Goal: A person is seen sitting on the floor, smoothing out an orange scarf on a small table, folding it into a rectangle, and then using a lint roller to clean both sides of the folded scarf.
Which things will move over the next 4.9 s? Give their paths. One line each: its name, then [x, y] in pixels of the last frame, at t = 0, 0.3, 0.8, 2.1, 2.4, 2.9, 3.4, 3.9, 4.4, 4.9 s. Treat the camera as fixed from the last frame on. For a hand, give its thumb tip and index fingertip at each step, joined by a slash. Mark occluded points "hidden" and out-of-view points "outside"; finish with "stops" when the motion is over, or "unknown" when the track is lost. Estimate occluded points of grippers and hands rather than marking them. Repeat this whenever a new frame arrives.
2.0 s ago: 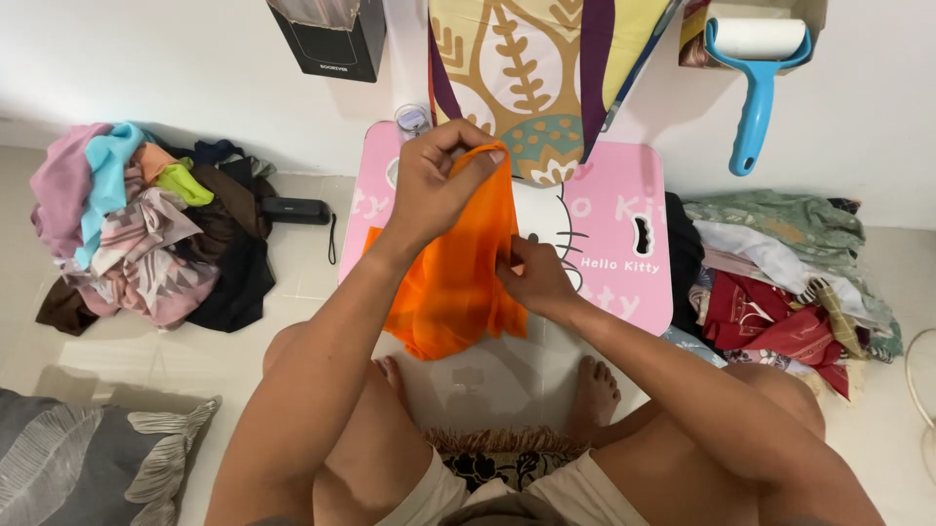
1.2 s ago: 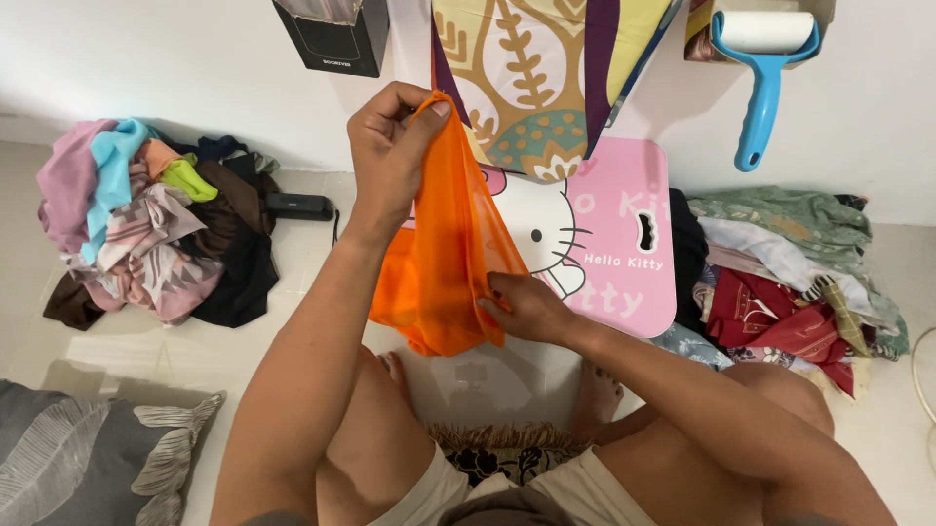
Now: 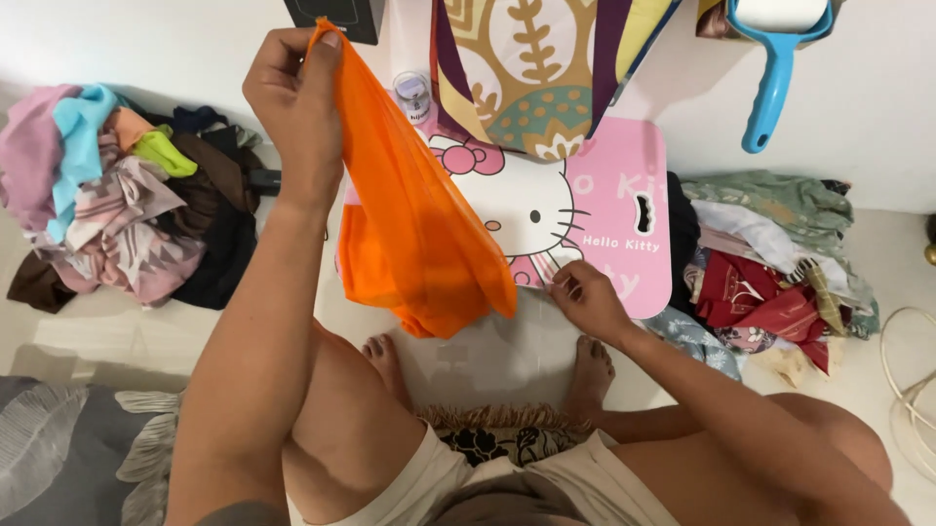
orange scarf: [417, 219] [404, 227] [398, 227] [424, 231] [422, 231] [428, 231] [418, 229] [422, 237] [426, 226] [431, 223]
left hand: [329, 43]/[336, 45] [335, 50]/[344, 51] [345, 59]/[351, 62] [328, 52]/[336, 51] [331, 55]/[337, 57] [333, 59]/[340, 56] [406, 77]/[409, 77] [419, 90]/[422, 91] [397, 72]/[401, 74] [394, 66]/[393, 60]
right hand: [554, 290]/[558, 287] [515, 318]/[519, 310] [460, 313]/[471, 295] [594, 313]/[592, 301] [590, 306]/[595, 300] [605, 296]/[606, 289] [440, 274]/[454, 272] [446, 249]/[457, 237] [507, 291]/[511, 284] [529, 315]/[536, 312]

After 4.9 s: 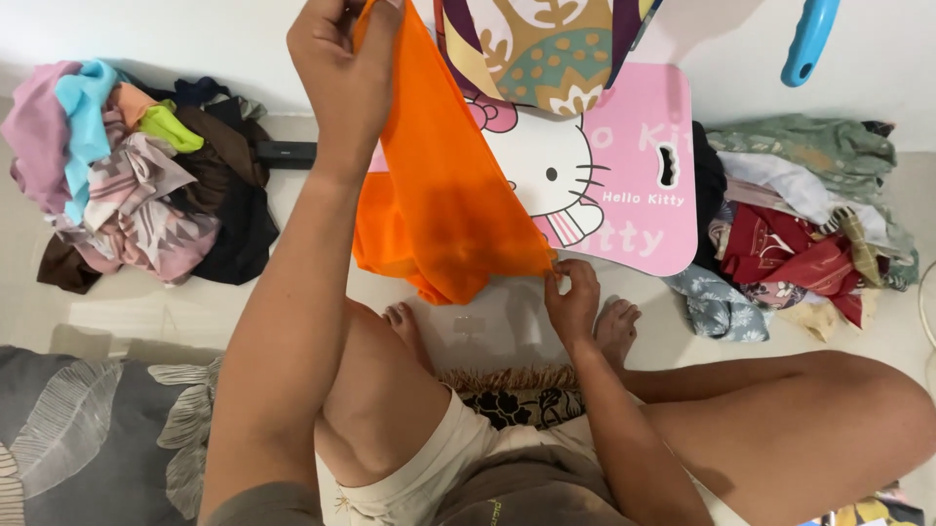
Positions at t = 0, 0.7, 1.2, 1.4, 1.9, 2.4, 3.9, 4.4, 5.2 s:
orange scarf: [442, 183] [442, 185] [427, 184] [426, 201] [493, 240] [511, 204] [516, 193] stops
left hand: [390, 0]/outside [404, 3]/outside outside outside [68, 121]/[60, 102] [222, 61]/[225, 51] [258, 94]/[260, 93] [271, 101]/[264, 75] [293, 112]/[294, 68]
right hand: [548, 274]/[556, 271] [547, 277]/[548, 270] [558, 279]/[549, 270] [611, 264]/[604, 261] [895, 220]/[886, 218] [802, 164]/[802, 148] [801, 135]/[811, 117] [797, 144]/[805, 127] [801, 124]/[798, 117]

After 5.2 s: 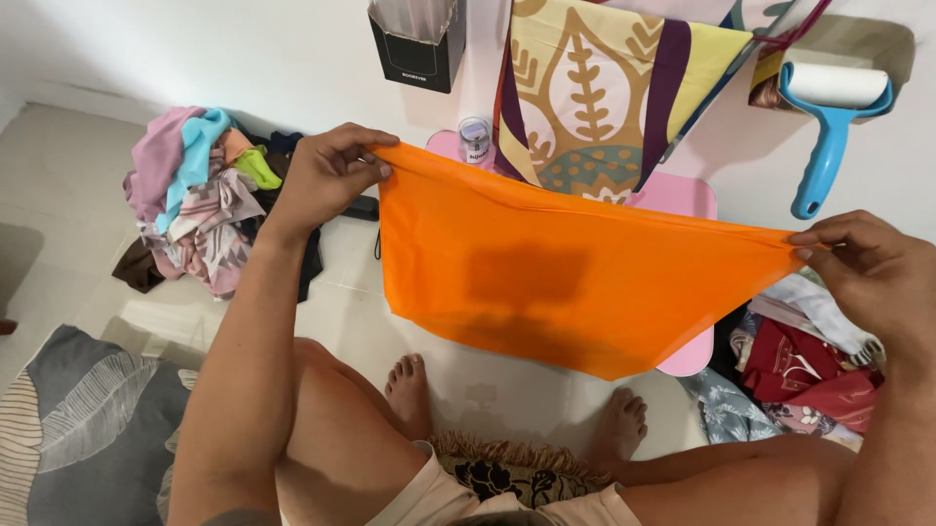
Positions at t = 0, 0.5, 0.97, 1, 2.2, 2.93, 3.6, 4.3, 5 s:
left hand: [384, 174]/[394, 145] [384, 174]/[396, 144] [381, 179]/[384, 163] [382, 180]/[383, 164] [362, 154]/[352, 150] [351, 151]/[336, 151] [355, 157]/[344, 150] [368, 180]/[374, 164] [338, 166]/[341, 159]
right hand: [809, 251]/[806, 245] [808, 252]/[804, 246] [809, 255]/[808, 245] [810, 254]/[808, 246] [801, 256]/[818, 237] [803, 294]/[814, 285] [776, 287]/[774, 275] [809, 271]/[818, 264] [838, 260]/[871, 256]

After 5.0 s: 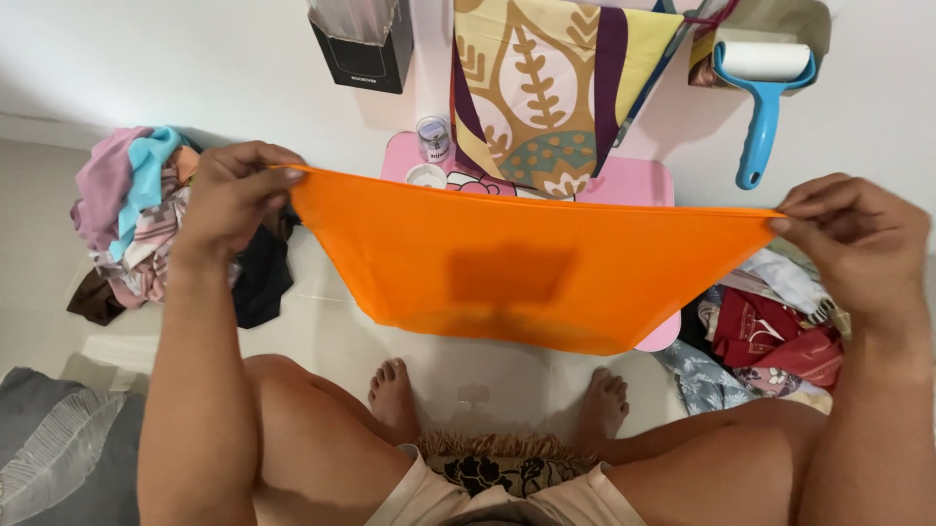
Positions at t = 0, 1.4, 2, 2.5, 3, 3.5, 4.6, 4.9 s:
orange scarf: [515, 267] [521, 327] [503, 263] [500, 260] [500, 255] [501, 250] [504, 251] [513, 250]
left hand: [294, 174]/[297, 166] [343, 203]/[341, 197] [393, 198]/[392, 194] [395, 178]/[397, 176] [394, 205]/[397, 184] [432, 224]/[412, 199] [440, 245]/[423, 216] [429, 240]/[408, 214]
right hand: [779, 228]/[807, 222] [779, 235]/[805, 239] [636, 237]/[640, 234] [627, 198]/[630, 197] [616, 224]/[617, 213] [580, 242]/[604, 220] [577, 257]/[599, 234] [603, 259]/[628, 236]

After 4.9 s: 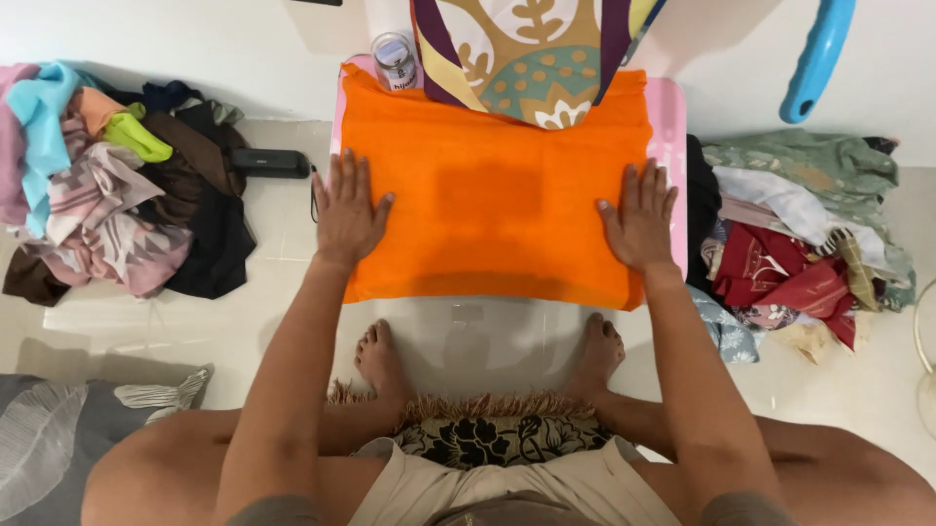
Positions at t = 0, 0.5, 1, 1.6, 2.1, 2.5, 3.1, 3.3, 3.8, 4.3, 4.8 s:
orange scarf: [494, 197] [496, 195] [498, 191] [497, 199] [497, 190] [500, 199] [495, 205] [497, 194] [494, 221] [497, 195] [486, 187]
left hand: [392, 194]/[363, 160] [367, 258]/[307, 224] [393, 283]/[424, 258] [389, 298]/[401, 256] [378, 273]/[364, 267] [366, 293]/[353, 275] [346, 282]/[348, 271] [333, 280]/[335, 252] [338, 328]/[337, 316] [335, 198]/[339, 200] [332, 175]/[333, 180]
right hand: [601, 200]/[630, 167] [633, 279]/[664, 221] [593, 283]/[574, 258] [578, 306]/[562, 281] [605, 304]/[621, 281] [631, 299]/[641, 301] [644, 317]/[641, 276] [664, 284]/[656, 261] [658, 327]/[655, 318] [655, 212]/[658, 201] [634, 201]/[629, 179]

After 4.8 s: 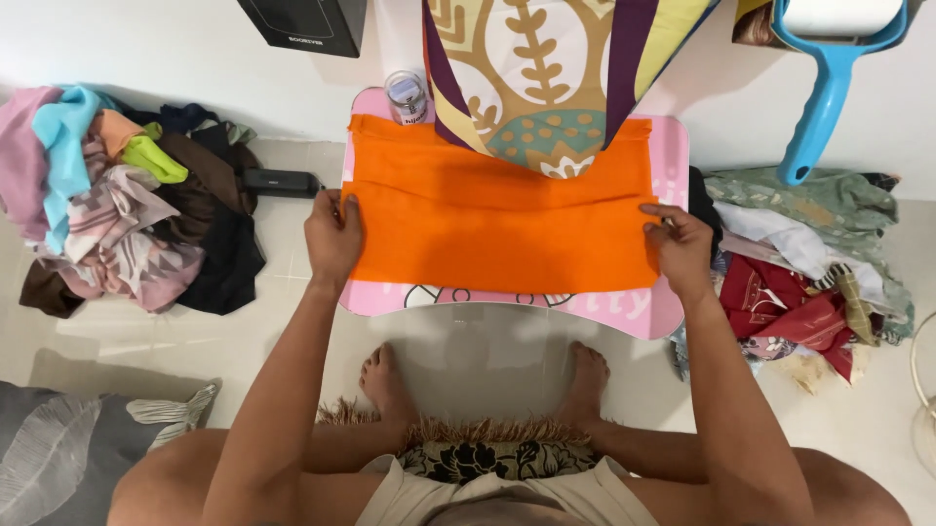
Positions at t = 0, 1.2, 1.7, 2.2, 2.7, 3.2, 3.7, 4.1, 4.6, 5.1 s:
orange scarf: [500, 212] [501, 225] [498, 233] [498, 229] [498, 232] [500, 227] [498, 231] [499, 229] [500, 226] [508, 222]
left hand: [349, 198]/[349, 202] [360, 238]/[357, 215] [359, 250]/[365, 230] [357, 245]/[354, 217] [375, 225]/[370, 213] [363, 209]/[362, 199] [350, 217]/[345, 193] [355, 227]/[342, 197] [406, 216]/[394, 190] [406, 228]/[383, 192]
right hand: [648, 231]/[644, 210] [621, 248]/[637, 230] [634, 260]/[633, 235] [634, 248]/[634, 222] [639, 251]/[634, 225] [637, 245]/[637, 217] [635, 252]/[634, 229] [628, 251]/[633, 228] [593, 215]/[599, 193] [593, 235]/[617, 197]

